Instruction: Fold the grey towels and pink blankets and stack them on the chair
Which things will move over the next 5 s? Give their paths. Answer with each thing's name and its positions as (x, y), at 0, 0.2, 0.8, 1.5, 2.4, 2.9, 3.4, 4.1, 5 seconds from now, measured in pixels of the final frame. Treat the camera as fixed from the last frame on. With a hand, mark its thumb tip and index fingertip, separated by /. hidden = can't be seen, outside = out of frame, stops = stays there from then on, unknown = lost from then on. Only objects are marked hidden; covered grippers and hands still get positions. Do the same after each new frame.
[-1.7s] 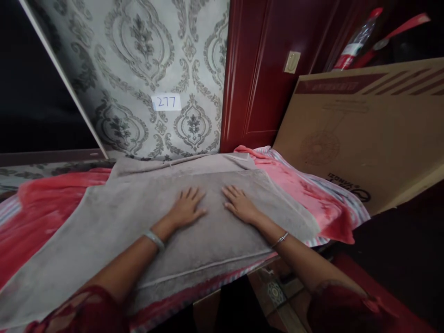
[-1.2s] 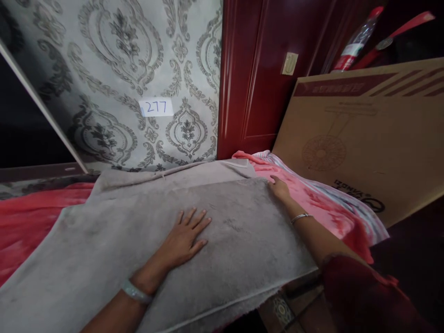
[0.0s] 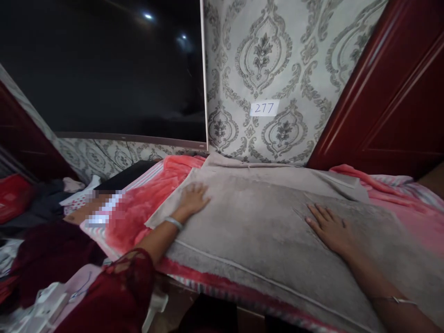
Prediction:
grey towel with a woven band: (267, 227) (267, 227) (267, 227) (267, 227) (257, 220) (263, 223) (307, 240) (297, 232) (303, 231)
left hand: (213, 197)/(210, 188) (174, 195)/(172, 189) (174, 222)/(177, 207) (170, 228)/(170, 230) unknown
right hand: (307, 217)/(307, 205) (307, 217)/(308, 206) (379, 313)/(368, 277) (307, 294)/(292, 269) (317, 286)/(300, 273) (317, 290)/(302, 275) (327, 286)/(316, 268) (277, 194)/(278, 186) (299, 201)/(296, 190)

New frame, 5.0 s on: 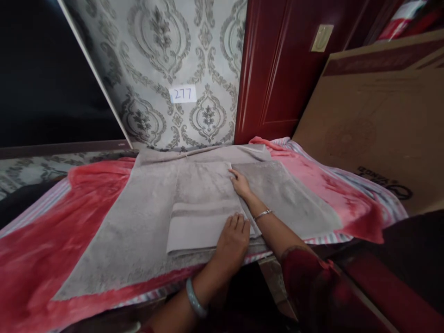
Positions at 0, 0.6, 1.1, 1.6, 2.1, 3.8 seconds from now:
grey towel with a woven band: (236, 202) (237, 202) (235, 204) (233, 205) (233, 207) (198, 217)
left hand: (242, 233)/(248, 222) (244, 240)/(253, 231) (199, 232)/(200, 214) (202, 214)/(202, 197) (178, 197)/(174, 190) (160, 189)/(155, 176)
right hand: (231, 179)/(228, 171) (232, 185)/(232, 173) (237, 198)/(233, 186) (208, 187)/(208, 175) (210, 186)/(213, 176) (190, 207)/(189, 193)

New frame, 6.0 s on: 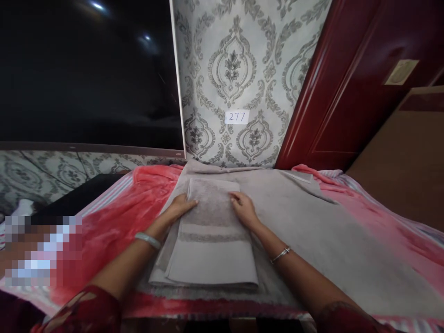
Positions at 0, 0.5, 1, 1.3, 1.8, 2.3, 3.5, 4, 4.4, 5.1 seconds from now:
grey towel with a woven band: (210, 231) (214, 232) (215, 230) (209, 229) (209, 231) (211, 230) (263, 250) (263, 235) (237, 228) (241, 229)
left hand: (201, 204)/(194, 201) (192, 211)/(185, 213) (192, 219)/(183, 222) (185, 217)/(174, 219) (188, 214)/(178, 199) (189, 211)/(186, 206) (208, 191)/(206, 191) (222, 190)/(216, 186) unknown
right hand: (229, 201)/(225, 196) (240, 206)/(237, 199) (241, 207)/(238, 199) (236, 209)/(234, 200) (230, 199)/(234, 188) (238, 220)/(234, 213) (326, 251)/(316, 248) (312, 233)/(304, 220) (282, 222)/(284, 205) (235, 208)/(237, 196)

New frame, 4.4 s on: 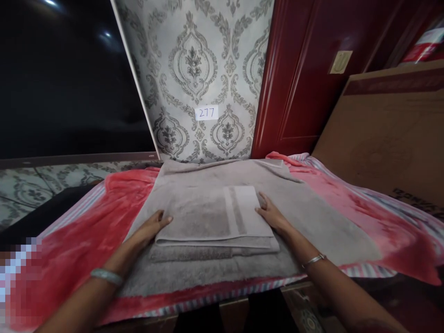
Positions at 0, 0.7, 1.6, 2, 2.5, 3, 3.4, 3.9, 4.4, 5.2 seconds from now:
right hand: (254, 207)/(258, 192) (212, 202)/(214, 190) (241, 206)/(239, 194) (219, 227)/(219, 211) (251, 233)/(247, 218) (214, 198)/(214, 188) (221, 201)/(222, 191) (253, 232)/(248, 216) (271, 242)/(253, 228) (249, 172)/(249, 168)

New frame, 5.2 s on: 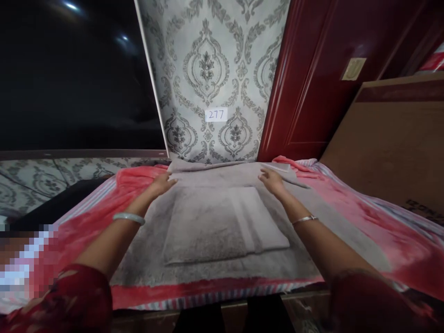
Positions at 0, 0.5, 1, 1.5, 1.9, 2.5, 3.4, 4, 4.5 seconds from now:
right hand: (256, 173)/(256, 169) (227, 207)/(226, 195) (256, 206)/(254, 196) (211, 219)/(203, 207) (241, 193)/(241, 186) (211, 206)/(207, 196) (245, 204)/(245, 195) (231, 237)/(229, 218) (272, 221)/(269, 210)

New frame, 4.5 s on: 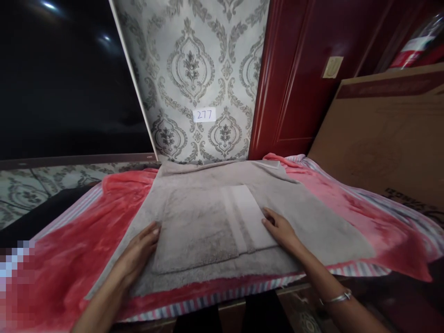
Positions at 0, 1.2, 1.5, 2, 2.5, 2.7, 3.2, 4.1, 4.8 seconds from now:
left hand: (159, 230)/(158, 224) (179, 220)/(177, 210) (174, 214)/(172, 203) (164, 217)/(162, 211) (195, 210)/(192, 197) (195, 212)/(192, 200) (184, 217)/(180, 203) (174, 250)/(170, 231) (162, 218)/(166, 216)
right hand: (263, 219)/(260, 209) (255, 212)/(247, 198) (256, 208)/(248, 191) (256, 217)/(254, 201) (200, 205)/(199, 195) (205, 204)/(206, 194) (241, 205)/(239, 195) (225, 239)/(223, 220) (253, 226)/(254, 212)

